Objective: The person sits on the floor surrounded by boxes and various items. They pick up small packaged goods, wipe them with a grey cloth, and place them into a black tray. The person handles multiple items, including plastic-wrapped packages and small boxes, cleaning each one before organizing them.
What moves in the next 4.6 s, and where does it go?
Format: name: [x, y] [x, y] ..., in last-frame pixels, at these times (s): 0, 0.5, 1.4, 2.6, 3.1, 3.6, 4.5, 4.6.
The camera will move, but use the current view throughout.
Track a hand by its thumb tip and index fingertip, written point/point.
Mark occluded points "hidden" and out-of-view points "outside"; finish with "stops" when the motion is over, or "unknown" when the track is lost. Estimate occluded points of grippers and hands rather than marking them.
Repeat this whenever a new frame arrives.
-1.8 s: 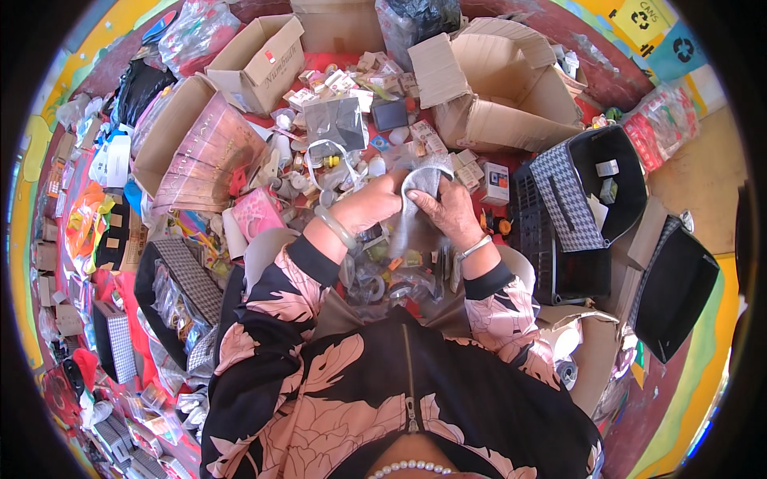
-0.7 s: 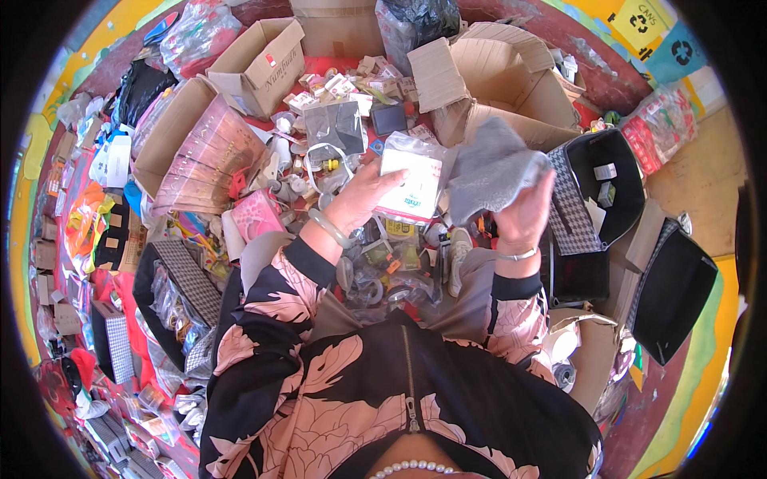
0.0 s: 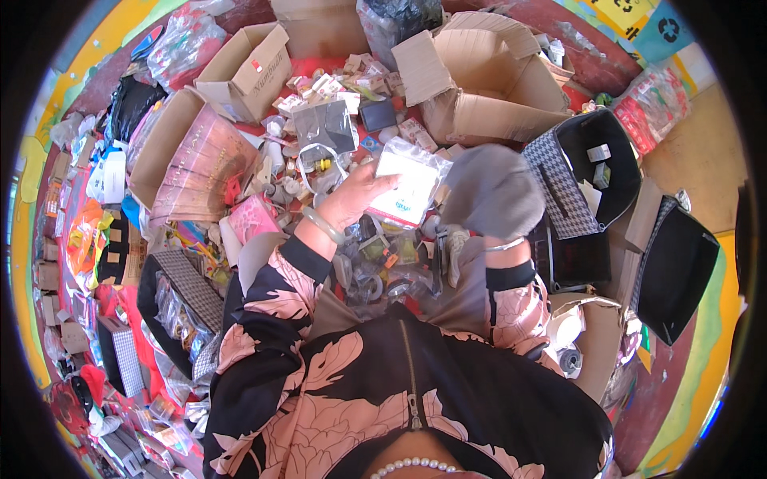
grey cleaning cloth: [494, 194] [478, 183] [454, 203] [447, 202] [441, 207] [546, 195] [465, 200] [462, 196]
plastic-wrapped package with white card and red stripe: [406, 186] [401, 214] [409, 229] [398, 209] [401, 210] [384, 171] [409, 170] [414, 179]
left hand: [399, 181]/[408, 167] [399, 206]/[408, 201] [414, 226]/[416, 216] [402, 206]/[408, 196] [410, 208]/[418, 197] [374, 166]/[381, 154] [402, 170]/[408, 159] [413, 180]/[417, 168]
right hand: [465, 185]/[471, 178] [460, 183]/[460, 160] [441, 187]/[434, 177] [428, 189]/[431, 176] [439, 178]/[444, 176] [600, 210]/[573, 173] [456, 160]/[450, 144] [444, 163]/[441, 147]

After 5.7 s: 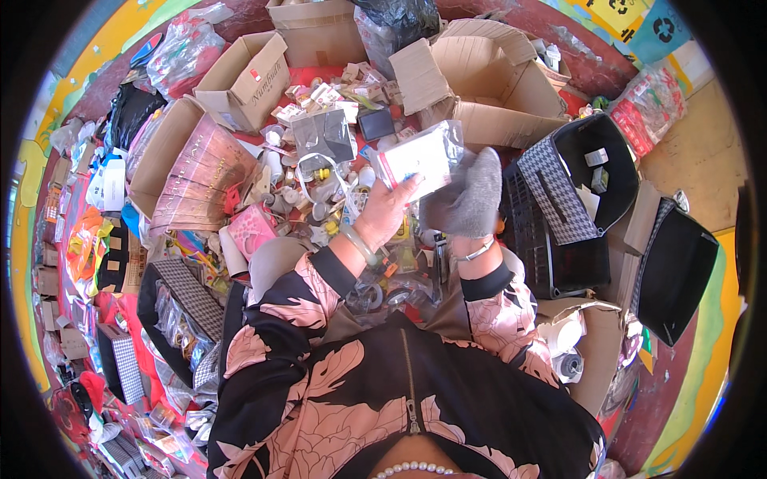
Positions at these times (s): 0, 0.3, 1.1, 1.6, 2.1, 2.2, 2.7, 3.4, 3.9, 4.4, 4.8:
grey cleaning cloth: [467, 198] [472, 190] [457, 204] [464, 189] [449, 192] [455, 196] [479, 193] [451, 204] [472, 205] [467, 199] [472, 196]
plastic-wrapped package with white card and red stripe: [418, 160] [384, 135] [420, 175] [409, 166] [424, 193] [422, 200] [419, 199] [417, 222] [411, 191] [424, 195] [421, 200]
left hand: [417, 178]/[418, 159] [396, 161]/[382, 136] [413, 167]/[428, 159] [402, 161]/[417, 156] [434, 210]/[440, 186] [434, 217]/[444, 198] [408, 199]/[426, 187] [422, 209]/[434, 208] [390, 181]/[410, 177] [415, 193]/[429, 185] [410, 195]/[426, 187]
right hand: [468, 163]/[454, 155] [493, 161]/[458, 151] [435, 180]/[440, 161] [438, 172]/[435, 163] [423, 193]/[426, 165] [428, 201]/[429, 168] [448, 192]/[452, 178] [437, 190]/[436, 175] [434, 200]/[440, 176] [446, 177]/[447, 169] [448, 182]/[455, 169]

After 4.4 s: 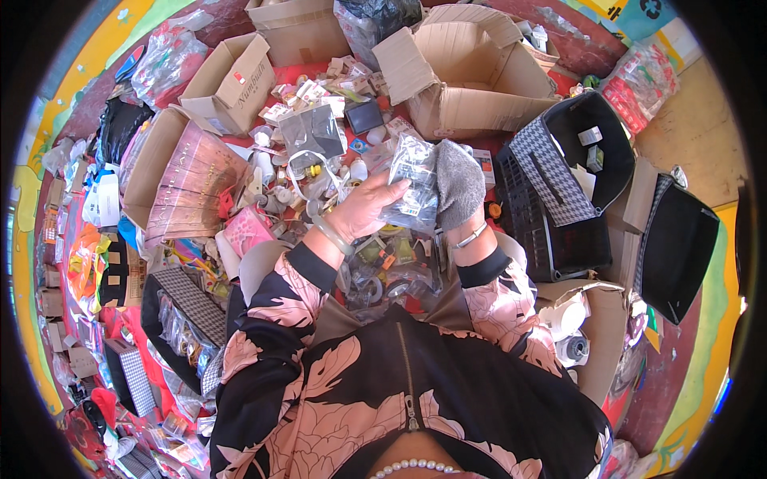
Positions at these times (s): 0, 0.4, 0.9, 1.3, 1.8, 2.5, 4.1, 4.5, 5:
plastic-wrapped package with white card and red stripe: [413, 184] [411, 189] [404, 213] [378, 158] [402, 175] [397, 169] [409, 148] [412, 180] [418, 175]
left hand: [404, 182]/[418, 173] [399, 185]/[415, 176] [399, 198]/[413, 196] [349, 151]/[374, 147] [380, 153]/[403, 150] [364, 146]/[389, 144] [375, 151]/[403, 142] [401, 167]/[421, 156] [388, 157]/[411, 154]
right hand: [436, 164]/[436, 156] [439, 169]/[445, 156] [426, 181]/[419, 170] [446, 175]/[452, 155] [426, 176]/[425, 159] [433, 184]/[457, 158] [410, 175]/[416, 145] [442, 152]/[443, 147] [448, 150]/[440, 150]

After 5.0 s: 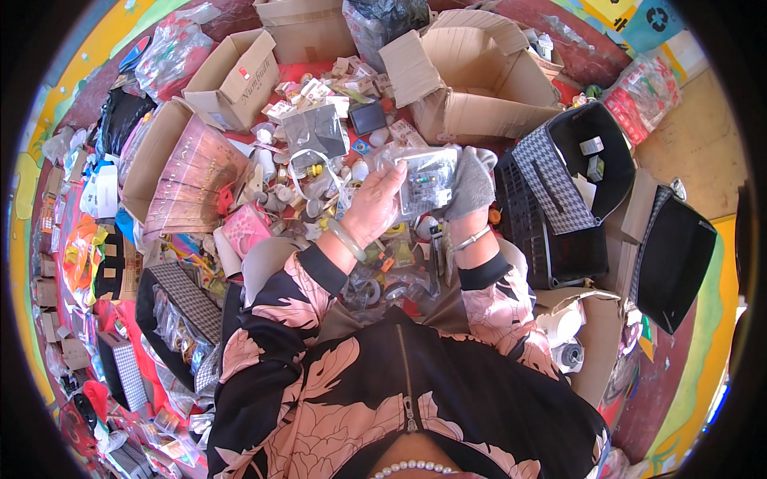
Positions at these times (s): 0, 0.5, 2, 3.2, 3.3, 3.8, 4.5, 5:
grey cleaning cloth: [471, 183] [441, 171] [456, 172] [433, 197] [440, 177] [435, 177] [440, 152] [452, 170]
plastic-wrapped package with white card and red stripe: [423, 180] [410, 194] [408, 169] [387, 163] [376, 145] [396, 153] [410, 178] [397, 165]
left hand: [394, 161]/[417, 158] [407, 179]/[420, 165] [380, 152]/[396, 143] [353, 146]/[368, 142] [341, 141]/[355, 133] [369, 147]/[381, 135] [391, 164]/[403, 152] [377, 156]/[387, 144]
right hand: [452, 155]/[444, 155] [425, 169]/[426, 166] [464, 152]/[449, 149] [449, 160]/[437, 157] [465, 156]/[449, 146] [438, 165]/[437, 155] [444, 162]/[430, 155] [483, 147]/[455, 142]

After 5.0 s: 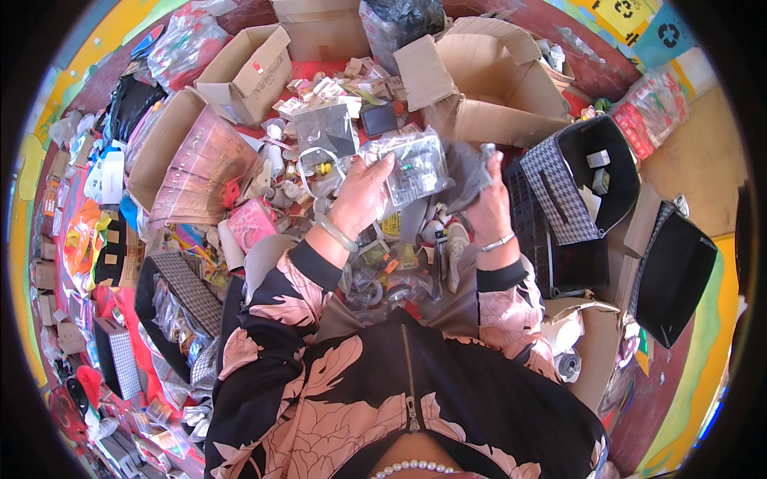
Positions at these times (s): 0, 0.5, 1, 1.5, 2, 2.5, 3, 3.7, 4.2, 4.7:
grey cleaning cloth: [465, 176] [433, 181] [462, 194] [446, 196] [430, 163] [438, 182] [480, 175] [395, 177] [479, 219] [479, 195]
plastic-wrapped package with white card and red stripe: [412, 168] [413, 178] [419, 179] [419, 166] [389, 159] [420, 180] [400, 172] [370, 164] [259, 162] [223, 372]
left hand: [393, 157]/[403, 146] [425, 197]/[432, 175] [394, 160]/[408, 147] [392, 147]/[398, 129] [363, 142]/[406, 140] [413, 173]/[436, 167] [370, 140]/[409, 138] [362, 147]/[385, 141] [207, 180]/[246, 134] [214, 376]/[215, 359]
right hand: [497, 156]/[469, 149] [421, 181]/[426, 165] [480, 156]/[464, 165] [461, 164]/[442, 155] [405, 207]/[412, 183] [426, 188]/[433, 171] [498, 164]/[485, 149] [392, 216]/[395, 197] [521, 194]/[501, 184] [514, 188]/[506, 178]

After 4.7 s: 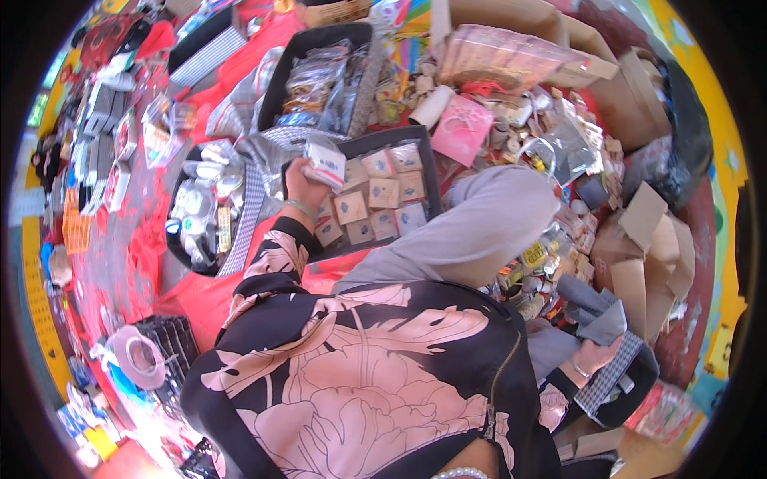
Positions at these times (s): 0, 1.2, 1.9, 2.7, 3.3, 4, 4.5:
grey cleaning cloth: [597, 314] [572, 312] [566, 308] [562, 313] [634, 316] [633, 368] [616, 328]
plastic-wrapped package with white card and red stripe: [324, 164] [361, 230] [363, 229] [361, 229] [359, 222] hidden hidden
left hand: [309, 156]/[326, 147] [351, 240]/[353, 230] [353, 222]/[357, 218] [357, 222]/[351, 222] [368, 189]/[368, 189] [584, 143]/[578, 137] [530, 183]/[526, 179]
right hand: [614, 337]/[614, 327] [604, 320]/[597, 308] [597, 313]/[588, 303] [592, 314]/[582, 299] [623, 363]/[638, 354] [618, 345]/[624, 340] [584, 355]/[585, 354]

